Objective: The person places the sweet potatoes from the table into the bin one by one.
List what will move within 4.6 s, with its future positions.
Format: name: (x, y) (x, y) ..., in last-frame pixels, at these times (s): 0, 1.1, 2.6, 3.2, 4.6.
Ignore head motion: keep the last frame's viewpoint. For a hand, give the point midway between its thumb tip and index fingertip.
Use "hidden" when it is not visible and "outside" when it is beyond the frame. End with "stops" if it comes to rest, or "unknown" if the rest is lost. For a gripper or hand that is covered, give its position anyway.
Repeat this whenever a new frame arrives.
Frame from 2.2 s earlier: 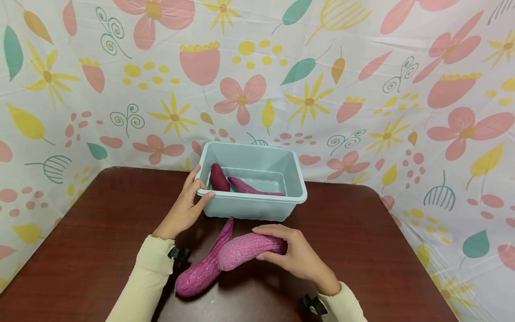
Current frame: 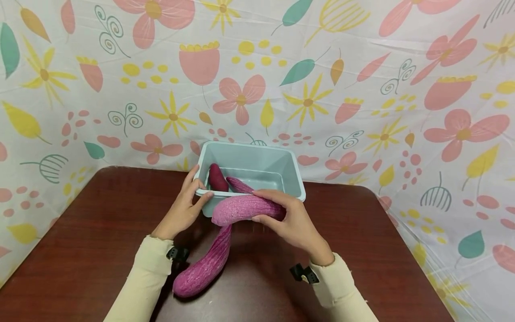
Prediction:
pale purple sweet potato: (245, 208) (245, 184) (248, 158) (260, 178) (260, 178)
right hand: (262, 207) (260, 185) (265, 158) (269, 159) (257, 192)

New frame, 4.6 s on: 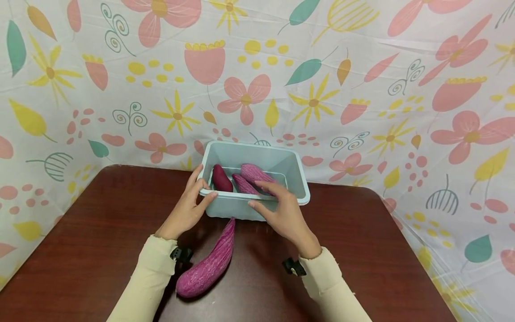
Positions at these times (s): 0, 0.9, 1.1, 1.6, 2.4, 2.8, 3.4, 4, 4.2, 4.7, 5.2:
right hand: (261, 193) (251, 222) (245, 228) (232, 247) (223, 264) (223, 267) (223, 269) (226, 265) (227, 261) (228, 261) (227, 266)

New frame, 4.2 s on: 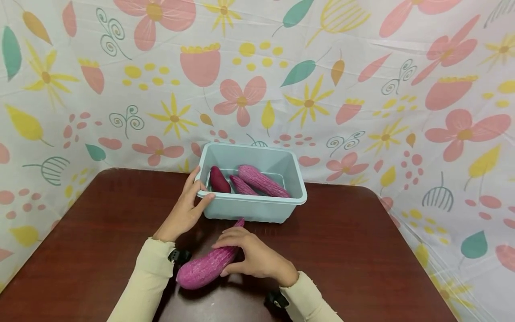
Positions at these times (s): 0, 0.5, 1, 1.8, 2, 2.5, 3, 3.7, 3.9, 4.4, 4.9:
long magenta sweet potato: (215, 261) (215, 262) (212, 267) (215, 261) (218, 254) (222, 239) (224, 215) (227, 186) (229, 179) (236, 172) (249, 175)
right hand: (225, 261) (226, 261) (225, 266) (228, 259) (232, 252) (236, 238) (236, 216) (237, 188) (238, 181) (244, 173) (245, 174)

